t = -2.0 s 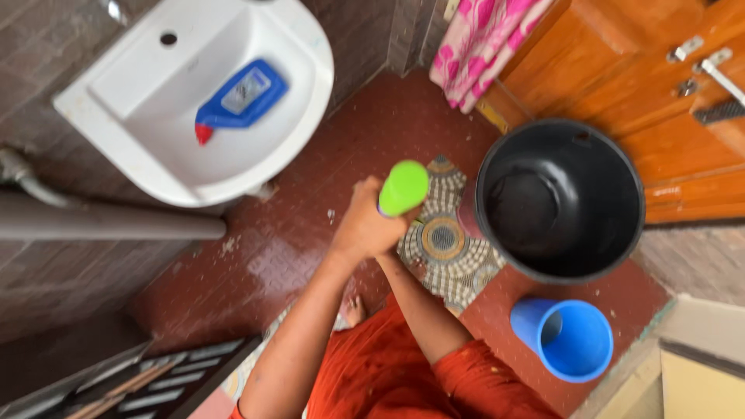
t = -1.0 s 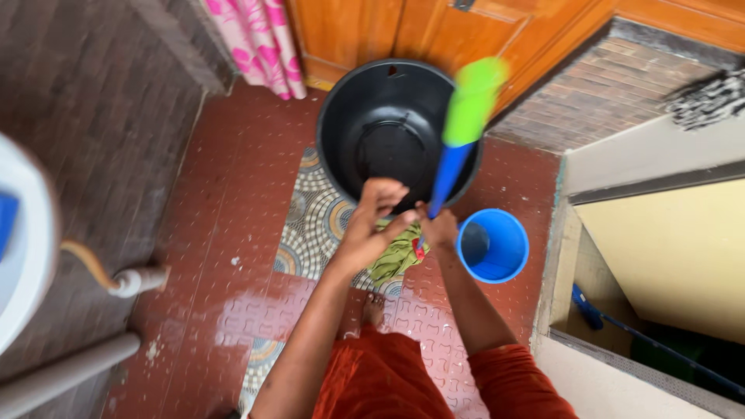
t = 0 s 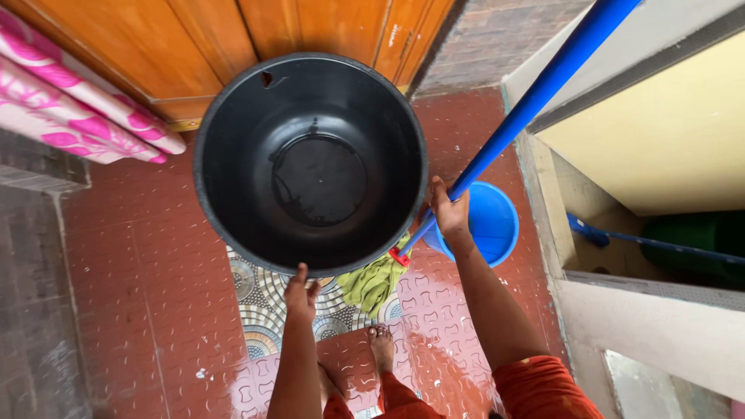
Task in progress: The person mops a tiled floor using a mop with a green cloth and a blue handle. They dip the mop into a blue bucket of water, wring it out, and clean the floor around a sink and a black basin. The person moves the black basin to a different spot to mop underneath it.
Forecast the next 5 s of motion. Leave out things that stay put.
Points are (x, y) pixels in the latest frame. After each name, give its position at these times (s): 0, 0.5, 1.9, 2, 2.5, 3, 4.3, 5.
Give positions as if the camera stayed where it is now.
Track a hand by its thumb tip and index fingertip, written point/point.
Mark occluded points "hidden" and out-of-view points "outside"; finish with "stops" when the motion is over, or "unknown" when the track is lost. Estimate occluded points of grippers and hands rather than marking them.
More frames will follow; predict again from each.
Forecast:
mop with blue handle and green cloth: (468, 180) (471, 200) (449, 196) (451, 196) (437, 171) (418, 186) (252, 210) (264, 162)
black plastic basin: (312, 165) (303, 175) (221, 287) (243, 243) (298, 163) (305, 169) (150, 260) (144, 177)
maroon plastic stool: (329, 171) (329, 171) (329, 171) hidden hidden hidden hidden (222, 227)
left hand: (303, 263)/(304, 268) (291, 258)/(285, 266) (225, 392)/(215, 395) (243, 345)/(231, 346) (306, 250)/(300, 252) (366, 282)/(372, 267) (285, 271)/(282, 247) (275, 205)/(272, 189)
right hand: (435, 178)/(435, 197) (436, 196)/(436, 220) (409, 212)/(404, 218) (411, 210)/(407, 217) (411, 173)/(413, 188) (400, 190)/(404, 196) (244, 216)/(251, 193) (254, 170)/(261, 150)

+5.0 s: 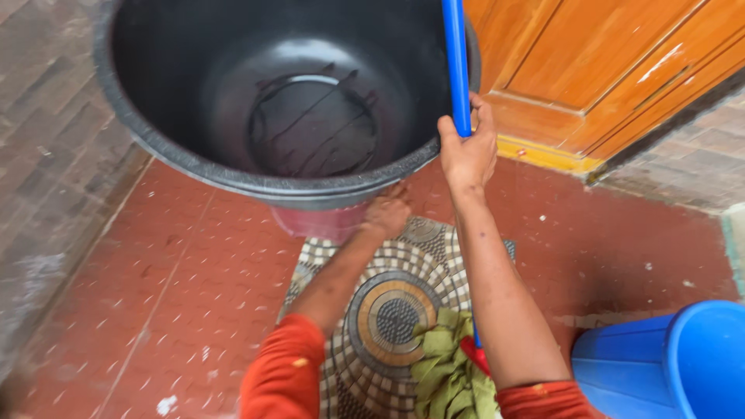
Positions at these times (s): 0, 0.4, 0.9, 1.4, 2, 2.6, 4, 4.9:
mop with blue handle and green cloth: (462, 116) (452, 125) (293, 119) (336, 105) (331, 145) (470, 145) hidden outside
black plastic basin: (297, 87) (269, 97) (101, 150) (171, 86) (193, 54) stops
maroon plastic stool: (324, 218) (310, 229) (276, 225) (237, 221) stops
left hand: (402, 219)/(409, 199) (387, 223)/(393, 189) (232, 304)/(202, 247) (171, 206)/(160, 200) (293, 204)/(292, 186) (538, 136)/(478, 59) unknown
right hand: (443, 122)/(467, 100) (433, 128)/(453, 110) (278, 125)/(294, 97) (313, 92)/(342, 70) (317, 143)/(336, 161) (451, 273)/(461, 256) outside (716, 137)/(690, 169)

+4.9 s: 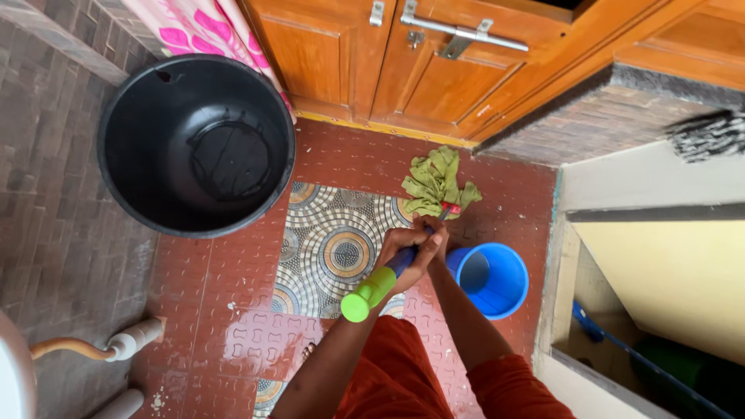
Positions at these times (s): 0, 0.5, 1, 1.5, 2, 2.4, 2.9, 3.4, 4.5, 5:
mop with blue handle and green cloth: (414, 244) (284, 347) (256, 394) outside outside outside outside outside outside outside
left hand: (437, 238)/(427, 252) (297, 367)/(286, 383) outside outside outside outside outside outside outside outside
right hand: (422, 218)/(420, 224) (310, 304)/(280, 315) (267, 372)/(278, 361) (355, 415)/(357, 407) outside outside outside outside outside outside

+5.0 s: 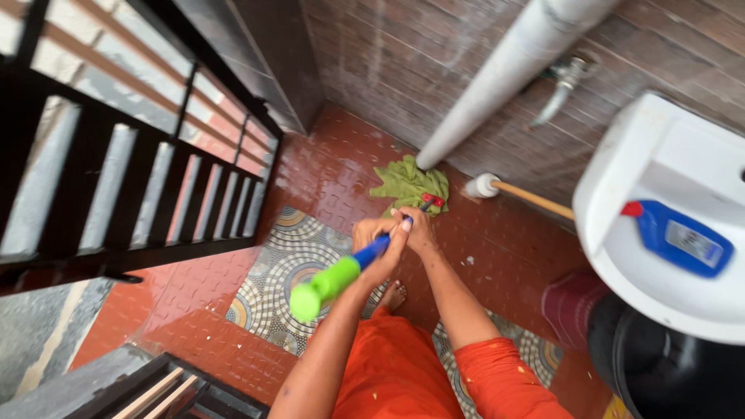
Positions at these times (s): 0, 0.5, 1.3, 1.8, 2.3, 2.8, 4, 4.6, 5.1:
mop with blue handle and green cloth: (390, 235) (385, 207) (217, 161) (355, 229) (353, 260) (202, 220) outside (333, 300) (354, 406)
left hand: (406, 222)/(387, 243) (399, 185)/(381, 208) (186, 118)/(197, 147) (348, 193)/(346, 222) (352, 243)/(335, 265) (185, 212)/(186, 226) outside (347, 351)/(321, 346) outside
right hand: (393, 213)/(400, 220) (395, 217)/(398, 218) (243, 169)/(250, 170) (370, 242)/(372, 241) (373, 252)/(376, 265) (229, 202)/(234, 206) (347, 409)/(344, 411) (342, 286)/(341, 287) (346, 394)/(347, 394)

